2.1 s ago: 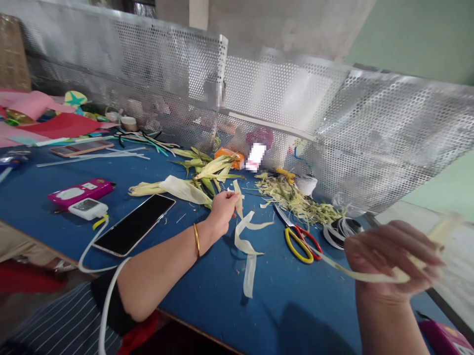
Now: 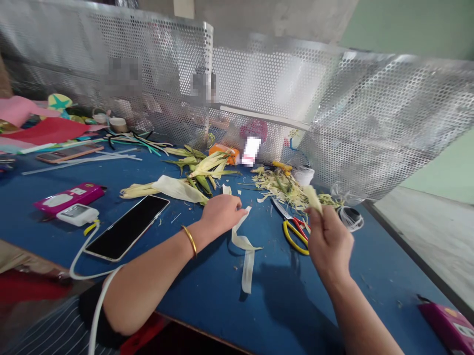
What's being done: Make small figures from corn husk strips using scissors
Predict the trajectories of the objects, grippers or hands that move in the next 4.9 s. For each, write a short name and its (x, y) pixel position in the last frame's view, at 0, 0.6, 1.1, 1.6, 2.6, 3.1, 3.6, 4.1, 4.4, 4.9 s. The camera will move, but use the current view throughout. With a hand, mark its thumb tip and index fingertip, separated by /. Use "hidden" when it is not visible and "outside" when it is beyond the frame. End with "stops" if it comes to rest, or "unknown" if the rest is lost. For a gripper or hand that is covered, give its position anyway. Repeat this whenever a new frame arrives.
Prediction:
pale corn husk strip bundle: (313, 200) (284, 212) (273, 218) (264, 225) (273, 219) (272, 227) (244, 195) (246, 196) (261, 225) (268, 234)
whitish corn husk strip: (248, 268) (248, 268) (248, 268) (248, 268) (248, 268) (248, 268) (248, 268) (282, 231) (277, 246) (278, 234)
left hand: (247, 212)/(241, 215) (254, 213)/(250, 217) (268, 219)/(263, 223) (279, 219)/(272, 220) (265, 215)/(263, 220) (269, 230)/(266, 237) (248, 201)/(247, 208) (253, 208)/(253, 215) (272, 235)/(267, 242) (272, 251)/(271, 251)
right hand: (306, 211)/(302, 219) (277, 215)/(276, 223) (272, 216)/(276, 232) (265, 224)/(274, 240) (282, 224)/(278, 222) (276, 228)/(274, 233) (287, 221)/(288, 215) (287, 213)/(285, 222) (285, 224)/(278, 222) (289, 223)/(281, 220)

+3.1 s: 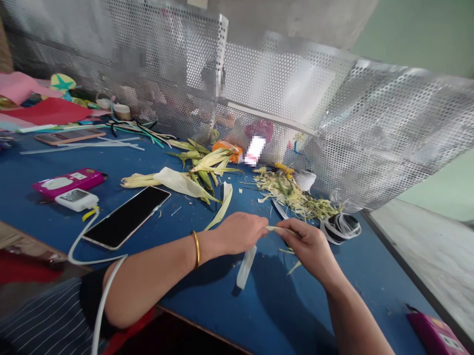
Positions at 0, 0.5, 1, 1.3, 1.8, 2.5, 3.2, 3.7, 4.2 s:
pale corn husk strip bundle: (273, 229) (246, 194) (248, 195) (261, 226) (268, 235) (270, 241) (271, 235) (271, 232) (269, 227)
whitish corn husk strip: (246, 266) (246, 266) (283, 233) (277, 248) (278, 236) hidden hidden hidden hidden
left hand: (269, 232)/(266, 238) (250, 201)/(248, 208) (255, 208)/(254, 215) (271, 236)/(266, 243) (270, 252)/(269, 252) (270, 258)/(267, 255) (271, 242)/(269, 250) (275, 241)/(273, 253) (273, 238)/(263, 246)
right hand: (277, 229)/(274, 234) (288, 223)/(289, 218) (289, 216)/(285, 224) (285, 227)/(278, 224) (289, 226)/(281, 222) (288, 224)/(284, 225) (284, 221)/(283, 227) (286, 218)/(286, 222) (295, 218)/(300, 203)

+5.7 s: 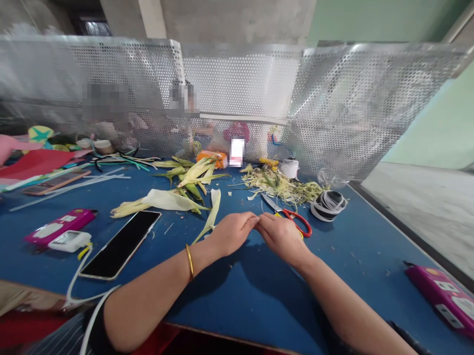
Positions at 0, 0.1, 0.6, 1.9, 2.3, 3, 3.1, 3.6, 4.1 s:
pale corn husk strip bundle: (257, 221) (256, 222) (255, 210) (259, 218) (251, 209) (253, 213) (254, 215) (252, 221) (253, 222)
scissors with red and yellow handles: (286, 215) (286, 215) (286, 215) (286, 215) (281, 217) (273, 229) stops
black spool of white wire: (328, 205) (328, 205) (328, 205) (328, 205) (328, 205) (327, 213) (332, 216) (342, 228) (338, 229)
left hand: (258, 218)/(258, 229) (256, 219)/(256, 232) (249, 211)/(251, 224) (258, 220)/(256, 232) (250, 213)/(249, 224) (252, 221)/(252, 229) (254, 224)/(253, 231) stops
right hand: (256, 223)/(258, 231) (256, 222)/(262, 231) (256, 221)/(256, 217) (260, 213)/(261, 224) (292, 227)/(291, 226) (321, 209)/(323, 199) (331, 218)/(323, 204) (340, 227)/(332, 214) (352, 232)/(331, 211)

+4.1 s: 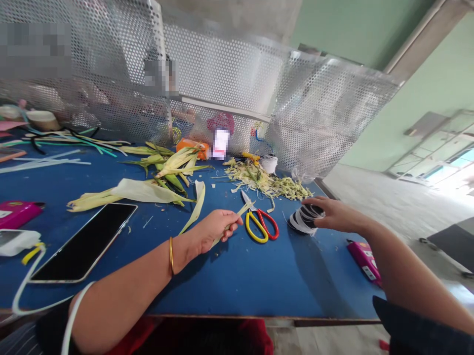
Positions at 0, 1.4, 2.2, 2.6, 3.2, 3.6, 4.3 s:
pale corn husk strip bundle: (238, 214) (243, 216) (245, 219) (244, 217) (246, 219) (244, 220) (238, 236)
left hand: (240, 218)/(240, 225) (243, 220)/(243, 228) (245, 222)/(245, 231) (244, 222)/(244, 230) (246, 224)/(245, 232) (247, 224)/(245, 233) (250, 234)/(249, 242)
right hand: (317, 219)/(302, 203) (290, 221)/(290, 220) (292, 222)/(290, 222) (294, 220)/(288, 219) (290, 218)/(287, 219) (296, 221)/(294, 227) (247, 254)/(243, 256)

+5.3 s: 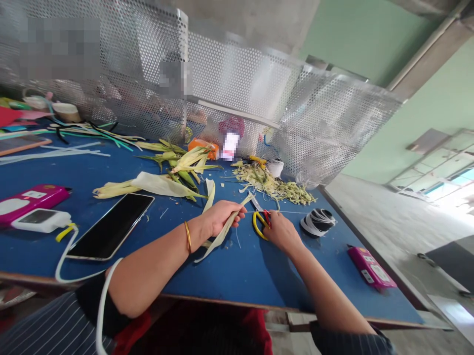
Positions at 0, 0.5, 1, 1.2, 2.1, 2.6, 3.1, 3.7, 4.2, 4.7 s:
pale corn husk strip bundle: (230, 221) (228, 223) (228, 221) (229, 222) (245, 215) (234, 217) (234, 216) (246, 206) (251, 220) (249, 201)
scissors with red and yellow handles: (261, 216) (299, 254) (296, 248) (290, 242) (282, 250) stops
thin white wire piece: (239, 229) (243, 214) (244, 214) (247, 216) (249, 214) (246, 215) (242, 213) (255, 201) (253, 211) (250, 209)
left hand: (242, 209)/(245, 212) (241, 207)/(244, 211) (243, 208)/(244, 212) (243, 209)/(244, 212) (250, 213)/(250, 222) (249, 206)/(249, 214) (248, 205)/(248, 211) (248, 207)/(249, 216) (246, 218)/(246, 228) (246, 202)/(248, 210)
right hand: (270, 227)/(267, 218) (294, 261)/(291, 249) (293, 242)/(286, 249) (281, 237)/(278, 240) (250, 207)/(247, 209) (250, 204)/(245, 207) (248, 208)/(250, 214) (262, 201)/(259, 206) (259, 204)/(258, 210) (249, 209)/(252, 216)

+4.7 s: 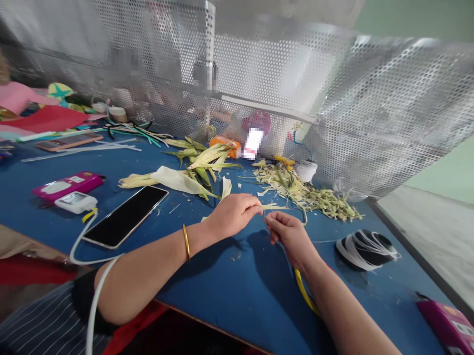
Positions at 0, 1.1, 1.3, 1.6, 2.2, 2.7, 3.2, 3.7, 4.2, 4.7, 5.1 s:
pale corn husk strip bundle: (265, 207) (273, 233) (273, 219) (268, 211) (263, 219) (272, 216) (266, 212) (275, 230) (266, 211) (267, 217) (270, 239)
thin white wire piece: (265, 216) (270, 220) (270, 215) (261, 219) (267, 216) (276, 210) (267, 207) (278, 222) (266, 206) (271, 211) (269, 227)
left hand: (261, 208)/(262, 217) (268, 228)/(268, 237) (267, 216)/(268, 223) (263, 209)/(264, 214) (262, 220)/(262, 223) (269, 216)/(267, 222) (259, 211)/(261, 217) (270, 227)/(270, 234) (261, 212)/(261, 216) (262, 218)/(261, 223) (263, 232)/(264, 239)
right hand: (263, 216)/(267, 225) (271, 215)/(273, 223) (267, 217)/(269, 224) (260, 220)/(260, 226) (271, 219)/(268, 231) (264, 219)/(267, 227) (266, 224)/(264, 236) (273, 216)/(275, 225) (266, 221)/(261, 228) (273, 219)/(271, 229) (274, 220)/(272, 230)

